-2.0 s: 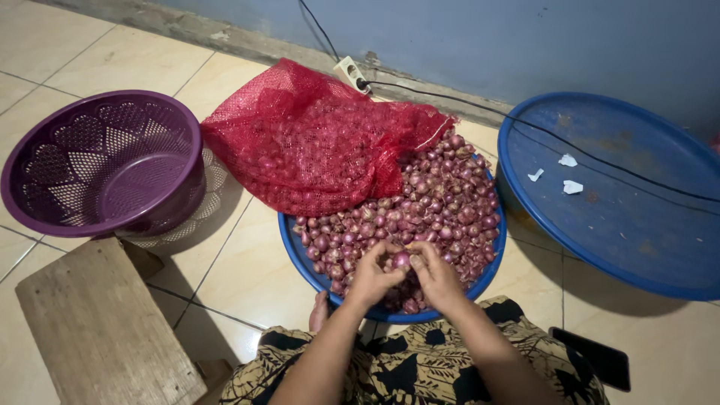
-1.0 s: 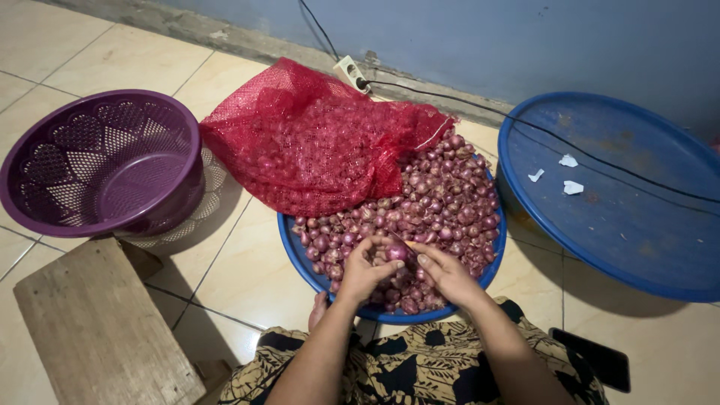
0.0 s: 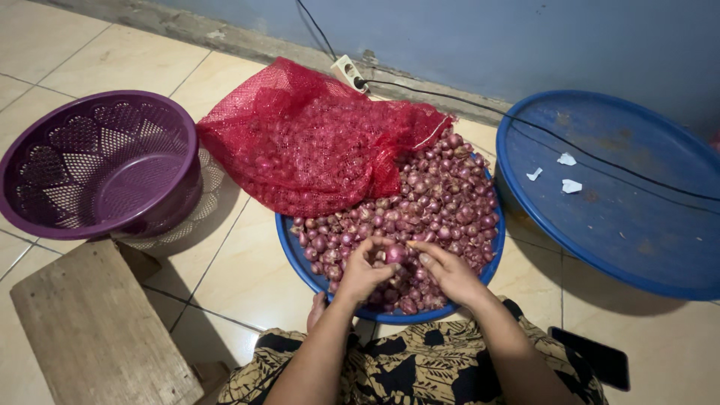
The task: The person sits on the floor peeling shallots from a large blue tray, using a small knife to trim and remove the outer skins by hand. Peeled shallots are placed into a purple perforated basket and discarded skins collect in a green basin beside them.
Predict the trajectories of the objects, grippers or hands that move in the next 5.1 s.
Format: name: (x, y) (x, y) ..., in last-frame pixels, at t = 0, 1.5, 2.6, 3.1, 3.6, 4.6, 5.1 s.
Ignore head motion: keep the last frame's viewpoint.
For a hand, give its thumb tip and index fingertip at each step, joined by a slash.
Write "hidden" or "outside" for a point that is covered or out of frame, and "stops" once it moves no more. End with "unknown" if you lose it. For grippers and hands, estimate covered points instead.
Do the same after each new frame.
purple perforated basket: (102, 168) (102, 168) (102, 168) (102, 168) (102, 168) (102, 168) (161, 180)
small green-handled knife: hidden (417, 253) (400, 257) (425, 255) (431, 243) (253, 219) (280, 228)
large purple shallot: (395, 254) (403, 260) (388, 266) (404, 270) (402, 265) (112, 177) (89, 190)
left hand: (395, 267)/(391, 244) (397, 259)/(394, 248) (397, 272)/(385, 256) (411, 279)/(402, 259) (409, 275)/(399, 254) (150, 176)/(114, 165) (200, 235)/(198, 225)
right hand: (420, 258)/(411, 243) (428, 262)/(423, 244) (408, 270)/(407, 252) (425, 257)/(424, 247) (416, 241)/(415, 241) (249, 242)/(245, 230) (274, 249)/(272, 246)

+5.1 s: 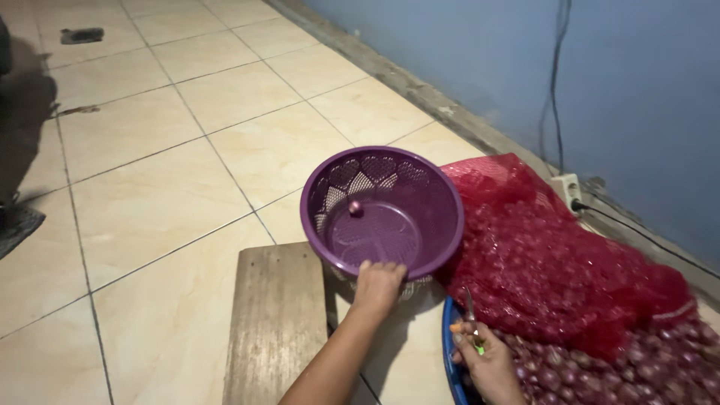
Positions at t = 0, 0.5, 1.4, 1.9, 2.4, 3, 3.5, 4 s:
purple perforated basket: (382, 215) (386, 297) (380, 283) stops
small green-handled knife: (472, 320) (560, 387) outside outside hidden hidden outside outside
large purple shallot: (356, 208) (443, 318) (472, 366) stops
round pinkish shallot: hidden hidden outside outside (579, 402) (587, 401) outside outside
left hand: (397, 282)/(401, 273) (428, 403)/(420, 390) outside/(570, 398) outside (571, 403)/(564, 395) outside/(578, 385) outside/(573, 388) outside/(572, 395)
right hand: (458, 338)/(455, 331) (537, 399)/(535, 387) outside outside outside/(621, 403) outside/(610, 404) outside outside

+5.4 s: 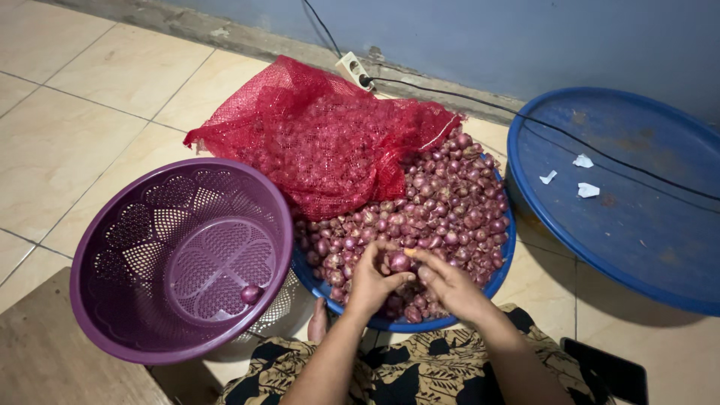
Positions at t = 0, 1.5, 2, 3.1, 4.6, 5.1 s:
small green-handled knife: (415, 264) (408, 259) (422, 263) (430, 232) (402, 252) (423, 262)
round pinkish shallot: (399, 262) (394, 260) (403, 266) (190, 253) stops
left hand: (414, 277)/(397, 249) (411, 270)/(392, 252) (417, 274)/(399, 260) (397, 263)/(384, 251) (406, 266)/(393, 262) (399, 256)/(398, 250)
right hand: (422, 272)/(412, 253) (421, 273)/(416, 255) (418, 265)/(418, 257) (427, 244)/(435, 227) (414, 266)/(411, 247) (411, 263)/(414, 261)

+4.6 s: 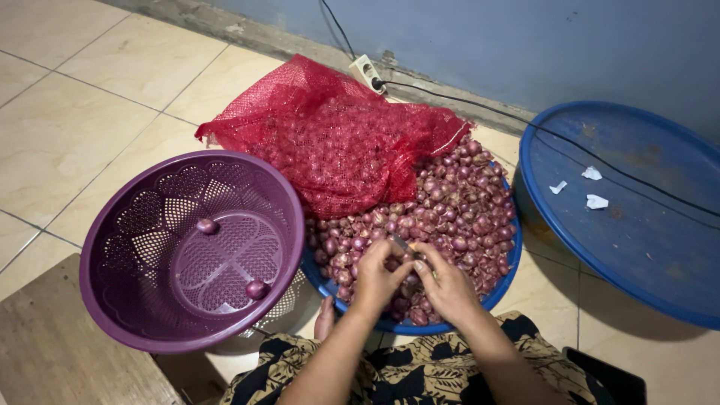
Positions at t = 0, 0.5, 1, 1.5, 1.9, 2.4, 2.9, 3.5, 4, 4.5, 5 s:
small green-handled knife: (407, 250) (427, 261) (416, 255) (416, 255) (416, 254) (416, 251) (414, 254) (432, 261) (424, 261) (419, 259) (401, 253)
small shallot: (399, 258) (403, 255) (400, 250) (402, 244) (400, 244) (399, 247) (400, 252) (305, 244) (231, 269) stops
left hand: (411, 263)/(398, 258) (403, 254)/(402, 248) (400, 254)/(393, 242) (400, 253)/(391, 244) (395, 247)/(394, 240) (391, 247)/(394, 242) (400, 254)/(397, 246) (319, 235)/(316, 231) (404, 258)/(406, 253) (396, 253)/(397, 247) (399, 257)/(395, 249)
right hand: (419, 263)/(417, 245) (416, 261)/(419, 260) (422, 268)/(423, 244) (419, 266)/(414, 243) (421, 258)/(413, 242) (424, 257)/(417, 239) (422, 263)/(414, 243) (419, 264)/(423, 252) (409, 267)/(415, 254) (424, 263)/(419, 247) (416, 270)/(412, 255)

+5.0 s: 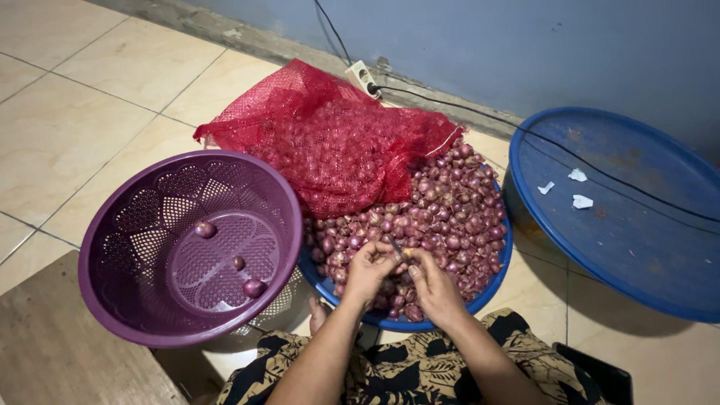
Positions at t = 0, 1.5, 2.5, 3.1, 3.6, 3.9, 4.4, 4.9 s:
small green-handled knife: (399, 252) (418, 256) (422, 256) (418, 253) (403, 247) (395, 243) (418, 255) (397, 245)
small shallot: (399, 256) (405, 250) (405, 253) (401, 251) (365, 246) (274, 244) (213, 219) (213, 219)
left hand: (397, 255)/(393, 248) (398, 256)/(401, 243) (396, 259)/(385, 230) (399, 255)/(395, 241) (368, 246)/(365, 239) (335, 240)/(319, 221) (395, 251)/(395, 245) (390, 250)/(386, 240)
right hand: (414, 268)/(410, 254) (425, 261)/(416, 245) (425, 262)/(416, 245) (421, 260)/(413, 242) (424, 241)/(425, 231) (395, 261)/(404, 240) (401, 254)/(401, 245) (408, 263)/(407, 242)

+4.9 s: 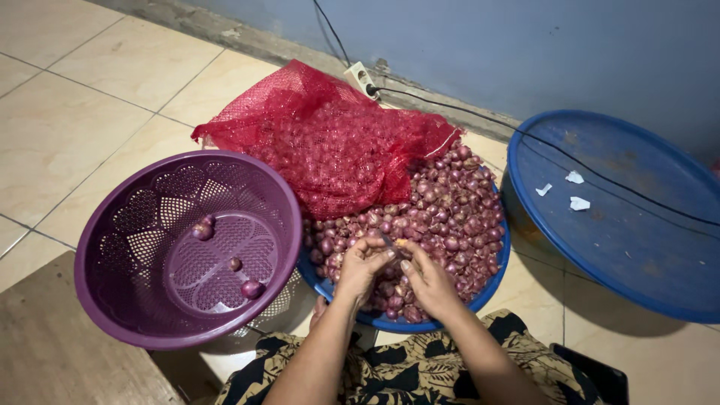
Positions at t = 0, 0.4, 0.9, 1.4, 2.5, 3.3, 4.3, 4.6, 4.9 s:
small green-handled knife: (395, 247) (398, 251) (410, 256) (408, 256) (384, 256) (405, 245) (412, 258) (411, 260) (407, 263)
small shallot: (391, 251) (391, 252) (399, 251) (396, 252) (276, 243) (205, 251) stops
left hand: (388, 252)/(384, 242) (392, 253)/(387, 243) (390, 252)/(393, 244) (392, 254)/(393, 247) (290, 236)/(274, 234) (388, 250)/(384, 237) (394, 263)/(389, 244) (394, 263)/(392, 244) (396, 267)/(395, 248)
right hand: (406, 265)/(405, 245) (407, 264)/(403, 250) (412, 266)/(405, 245) (413, 266)/(405, 247) (382, 274)/(396, 265) (387, 236)/(386, 235) (414, 262)/(406, 250) (415, 268)/(407, 250) (417, 275)/(409, 253)

